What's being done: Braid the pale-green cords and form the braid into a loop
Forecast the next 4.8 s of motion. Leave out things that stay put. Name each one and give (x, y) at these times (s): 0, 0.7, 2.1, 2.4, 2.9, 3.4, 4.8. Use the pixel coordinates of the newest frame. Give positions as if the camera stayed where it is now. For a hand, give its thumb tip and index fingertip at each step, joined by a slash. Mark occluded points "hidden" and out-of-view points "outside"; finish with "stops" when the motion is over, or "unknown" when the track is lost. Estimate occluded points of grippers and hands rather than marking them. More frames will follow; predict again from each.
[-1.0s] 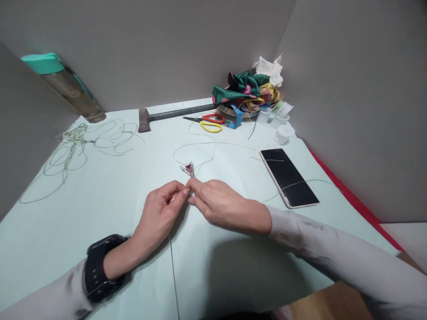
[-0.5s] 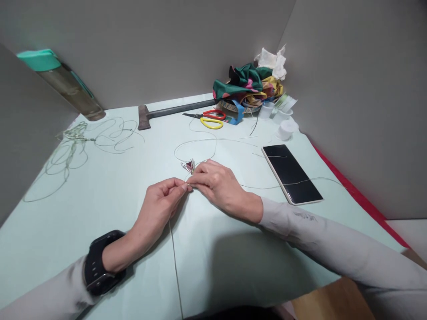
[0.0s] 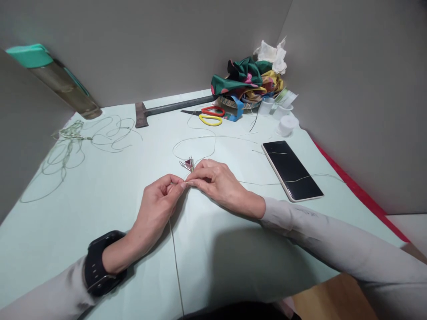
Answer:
right hand: (187, 181)/(185, 185) (188, 182)/(187, 187) (188, 184)/(187, 191) (191, 183)/(187, 189) (193, 183)/(190, 188) (191, 190)/(188, 188) (189, 187)/(187, 191)

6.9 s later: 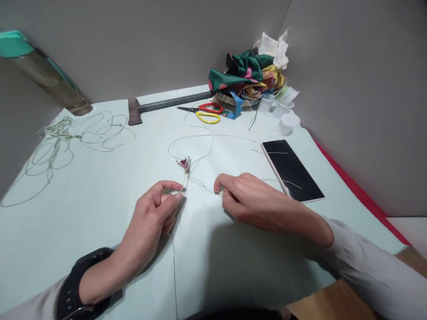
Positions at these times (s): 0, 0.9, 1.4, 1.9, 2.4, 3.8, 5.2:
left hand: (185, 190)/(181, 189) (188, 192)/(180, 203) (186, 194)/(177, 205) (185, 193)/(182, 202) (186, 188)/(182, 205) (185, 185)/(180, 193) (186, 189)/(179, 199)
right hand: (231, 196)/(218, 196) (194, 207)/(203, 206) (194, 180)/(196, 187) (194, 190)/(197, 198) (187, 200)/(182, 194) (183, 186)/(184, 192) unknown

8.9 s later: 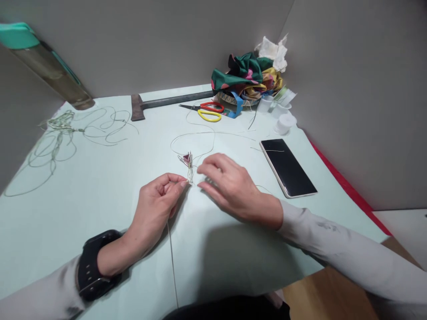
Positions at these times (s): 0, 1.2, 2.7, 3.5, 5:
left hand: (190, 179)/(186, 186) (188, 181)/(184, 190) (189, 183)/(184, 195) (189, 183)/(183, 200) (188, 181)/(182, 193)
right hand: (201, 178)/(195, 172) (233, 186)/(230, 186) (206, 176)/(208, 186) (193, 195)/(185, 188) (188, 181)/(186, 185)

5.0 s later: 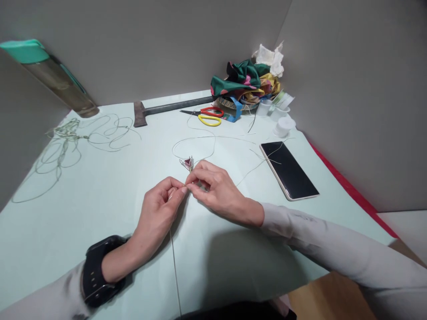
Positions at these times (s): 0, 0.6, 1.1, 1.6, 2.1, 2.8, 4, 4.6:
left hand: (190, 185)/(184, 197) (191, 187)/(186, 199) (191, 188)/(185, 200) (190, 188)/(185, 201) (191, 188)/(186, 203) (186, 194)/(180, 209) (189, 187)/(188, 201) (188, 184)/(185, 199)
right hand: (190, 185)/(188, 190) (197, 200)/(197, 199) (207, 199)/(207, 202) (275, 146)/(267, 141) (201, 199)/(203, 203) (216, 168)/(218, 173) (190, 181)/(186, 188) (190, 182)/(186, 189)

